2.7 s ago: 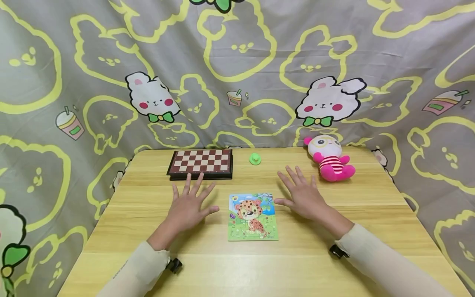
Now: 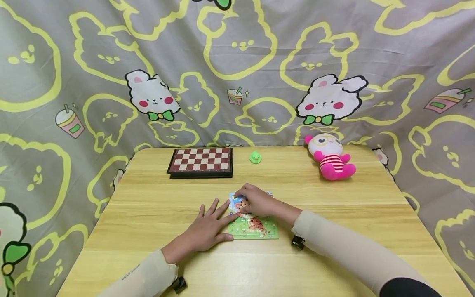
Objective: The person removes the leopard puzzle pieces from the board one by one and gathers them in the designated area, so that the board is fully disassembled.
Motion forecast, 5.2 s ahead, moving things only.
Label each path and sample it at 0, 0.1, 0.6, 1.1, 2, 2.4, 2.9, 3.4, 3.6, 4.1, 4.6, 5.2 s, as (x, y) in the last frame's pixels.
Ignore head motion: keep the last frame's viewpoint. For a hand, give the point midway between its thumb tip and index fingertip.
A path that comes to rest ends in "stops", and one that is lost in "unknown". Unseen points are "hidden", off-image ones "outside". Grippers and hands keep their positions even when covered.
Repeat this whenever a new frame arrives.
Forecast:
blue puzzle piece with leopard ear: (239, 203) (239, 203) (239, 202) (239, 202) (239, 201) (239, 200) (238, 200) (240, 199) (242, 199) (250, 197) (259, 196) (272, 195)
right hand: (237, 205) (237, 205) (237, 206) (237, 206) (238, 202) (237, 199) (236, 198) (238, 195) (240, 195) (248, 192) (259, 192) (271, 190)

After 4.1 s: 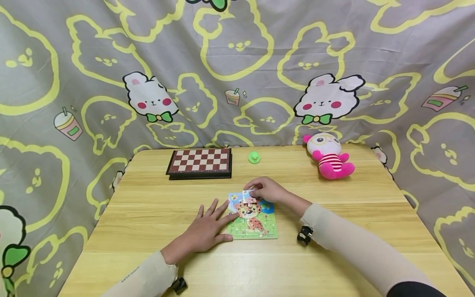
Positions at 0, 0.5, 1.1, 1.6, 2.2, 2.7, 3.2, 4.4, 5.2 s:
blue puzzle piece with leopard ear: (249, 197) (258, 196) (270, 195) (279, 194) (283, 194) stops
right hand: (247, 193) (257, 192) (269, 190) (279, 189) (282, 189) (283, 189) (282, 189) (282, 188) (271, 189)

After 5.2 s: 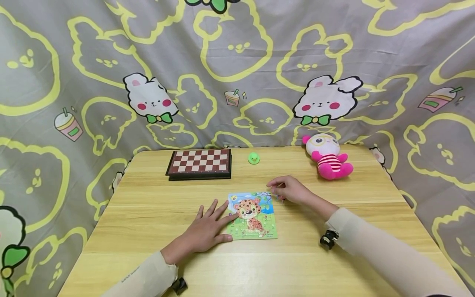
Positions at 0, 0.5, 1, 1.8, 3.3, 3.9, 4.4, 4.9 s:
puzzle piece with spotted leopard forehead: (250, 203) (250, 203) (250, 203) (249, 201) (249, 200) (249, 200) (252, 199) (260, 197)
right hand: (270, 189) (258, 194) (249, 199) (242, 207) (244, 200) (245, 197) (248, 196) (257, 193)

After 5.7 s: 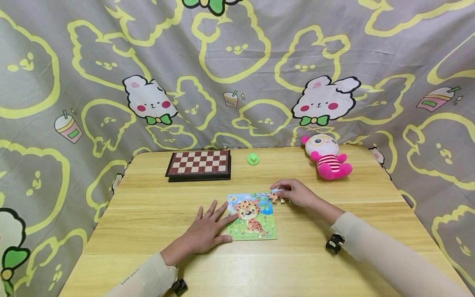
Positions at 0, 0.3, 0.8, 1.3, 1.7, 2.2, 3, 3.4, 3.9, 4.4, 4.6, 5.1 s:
puzzle piece with spotted leopard forehead: (277, 195) (286, 194) (297, 193) (299, 192) stops
right hand: (275, 192) (284, 189) (295, 189) (297, 189) (297, 189) (297, 190) (297, 189) (295, 189) (288, 191) (275, 194) (270, 197) (260, 203)

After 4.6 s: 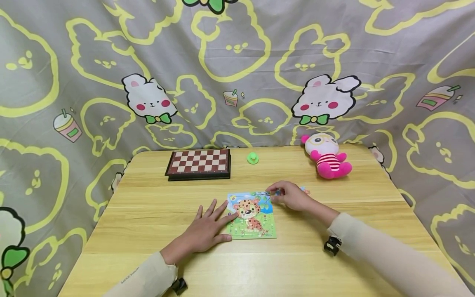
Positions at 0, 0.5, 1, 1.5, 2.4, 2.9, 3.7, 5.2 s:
blue-green puzzle piece with leaves: (263, 203) (263, 203) (263, 203) (262, 202) (262, 199) (262, 199) (265, 197) (300, 195)
right hand: (270, 196) (260, 202) (256, 208) (256, 209) (256, 201) (258, 199) (263, 195) (299, 190)

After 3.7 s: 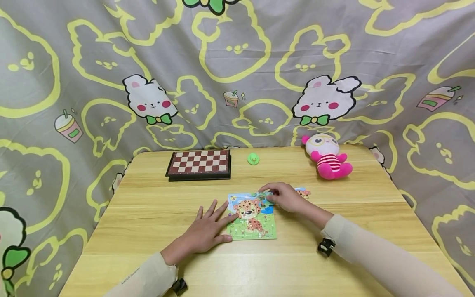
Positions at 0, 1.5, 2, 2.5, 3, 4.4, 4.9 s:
blue-green puzzle piece with leaves: (265, 198) (300, 196) (311, 194) (318, 193) stops
right hand: (263, 196) (299, 190) (310, 188) (317, 187) (319, 188) (320, 189) (314, 190)

